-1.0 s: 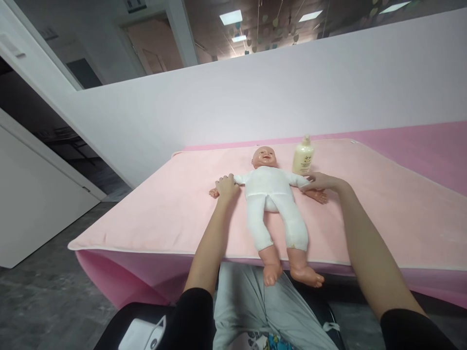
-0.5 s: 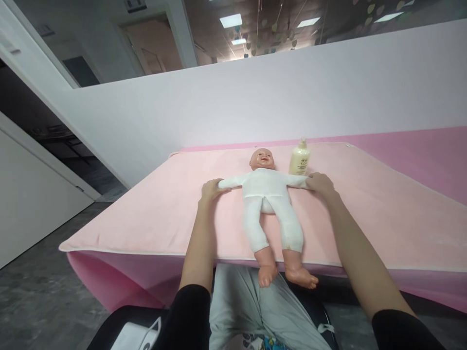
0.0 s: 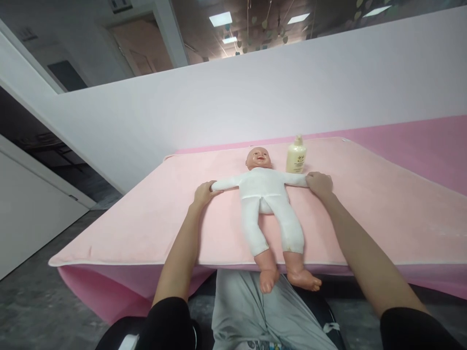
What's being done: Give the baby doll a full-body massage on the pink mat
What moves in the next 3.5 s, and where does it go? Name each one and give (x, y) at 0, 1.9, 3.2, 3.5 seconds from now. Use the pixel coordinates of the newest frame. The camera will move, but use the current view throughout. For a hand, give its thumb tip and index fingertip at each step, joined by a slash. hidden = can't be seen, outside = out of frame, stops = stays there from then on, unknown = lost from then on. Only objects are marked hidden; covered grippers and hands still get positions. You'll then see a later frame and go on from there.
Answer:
left hand: (222, 191)/(218, 183) (245, 193)/(246, 194) (271, 249)/(284, 251) (271, 255)/(285, 263)

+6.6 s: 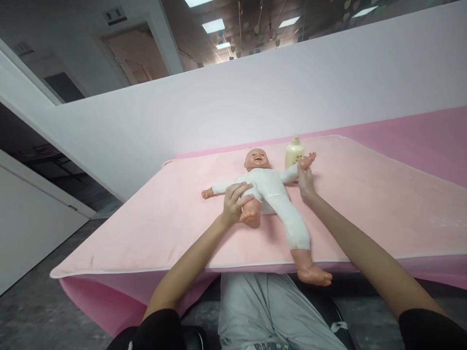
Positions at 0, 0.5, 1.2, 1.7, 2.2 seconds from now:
left hand: (251, 215)/(250, 199) (274, 242)/(274, 242) (243, 187)/(240, 172) (242, 193)/(237, 176) (262, 242)/(265, 225)
right hand: (298, 164)/(301, 160) (311, 168)/(303, 168) (281, 175)/(286, 163) (279, 175)/(280, 166) (309, 169)/(308, 167)

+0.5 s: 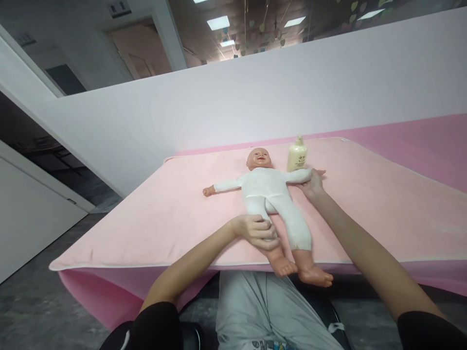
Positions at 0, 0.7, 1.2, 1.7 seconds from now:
left hand: (275, 241)/(275, 242) (246, 186)/(242, 170) (244, 191)/(240, 174) (263, 241)/(266, 224)
right hand: (313, 169)/(305, 169) (283, 175)/(289, 163) (282, 175)/(283, 166) (311, 170)/(310, 168)

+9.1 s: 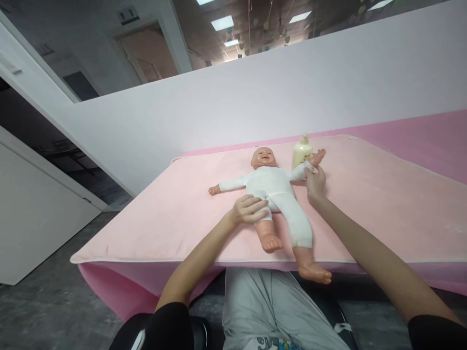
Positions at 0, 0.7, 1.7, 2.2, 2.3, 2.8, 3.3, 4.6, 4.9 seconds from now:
left hand: (263, 214)/(266, 215) (271, 235)/(274, 220) (249, 199)/(248, 186) unknown
right hand: (305, 169)/(311, 162) (289, 178)/(286, 167) unknown

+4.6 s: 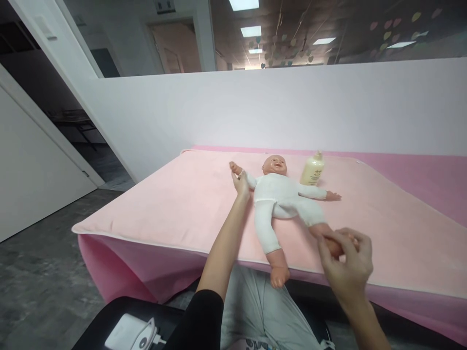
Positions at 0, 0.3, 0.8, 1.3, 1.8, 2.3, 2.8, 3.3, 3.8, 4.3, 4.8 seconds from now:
right hand: (317, 235)/(318, 228) (286, 185)/(286, 185) (299, 187)/(316, 179) (328, 226)/(356, 223) (301, 195)/(308, 183) (297, 209)/(302, 198) (319, 225)/(329, 212) (279, 201)/(277, 191) (310, 267)/(313, 256) (281, 190)/(285, 181) (296, 216)/(302, 205)

